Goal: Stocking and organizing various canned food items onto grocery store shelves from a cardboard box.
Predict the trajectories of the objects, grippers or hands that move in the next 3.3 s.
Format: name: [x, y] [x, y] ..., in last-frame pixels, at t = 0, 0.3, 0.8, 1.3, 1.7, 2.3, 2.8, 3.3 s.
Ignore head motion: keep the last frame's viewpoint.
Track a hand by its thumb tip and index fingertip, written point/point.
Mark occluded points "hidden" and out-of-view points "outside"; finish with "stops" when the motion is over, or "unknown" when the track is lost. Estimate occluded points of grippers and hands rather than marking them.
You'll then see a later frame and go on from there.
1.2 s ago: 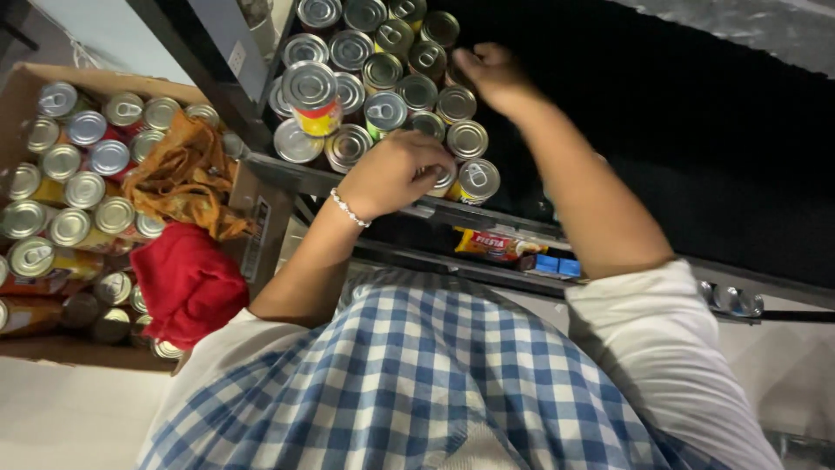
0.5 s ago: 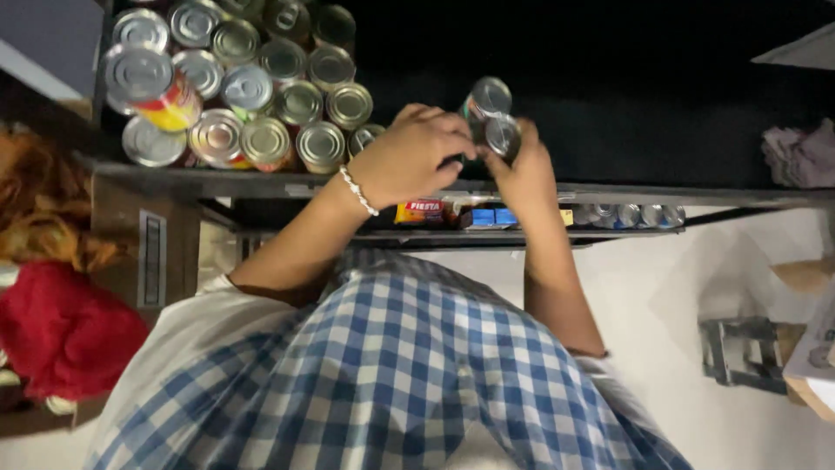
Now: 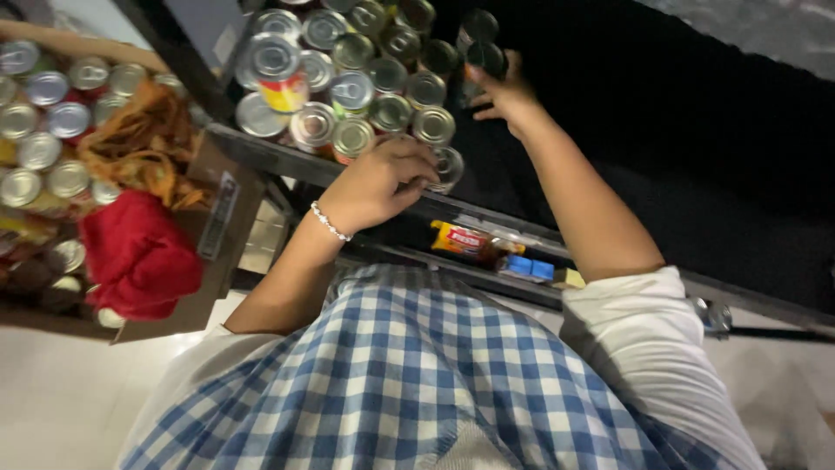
pair of green and orange cans: [479, 54] [462, 42] [465, 40] [502, 143] [474, 157] [389, 170] stops
red cloth: [138, 257] [138, 257] [138, 257] [138, 257] [138, 257] [138, 257] outside [205, 454]
left hand: [420, 193]/[431, 183] [415, 199]/[429, 190] [420, 192]/[436, 179] [420, 197]/[437, 181] [432, 189]/[432, 137] [225, 272]/[197, 233] [26, 312]/[20, 297] [261, 411]/[269, 396]
right hand: [471, 71]/[494, 53] [471, 52]/[468, 33] [462, 59]/[487, 44] [507, 177]/[531, 156] [458, 192]/[496, 177] [340, 285]/[333, 280] [207, 370]/[200, 348] [311, 400]/[341, 353]

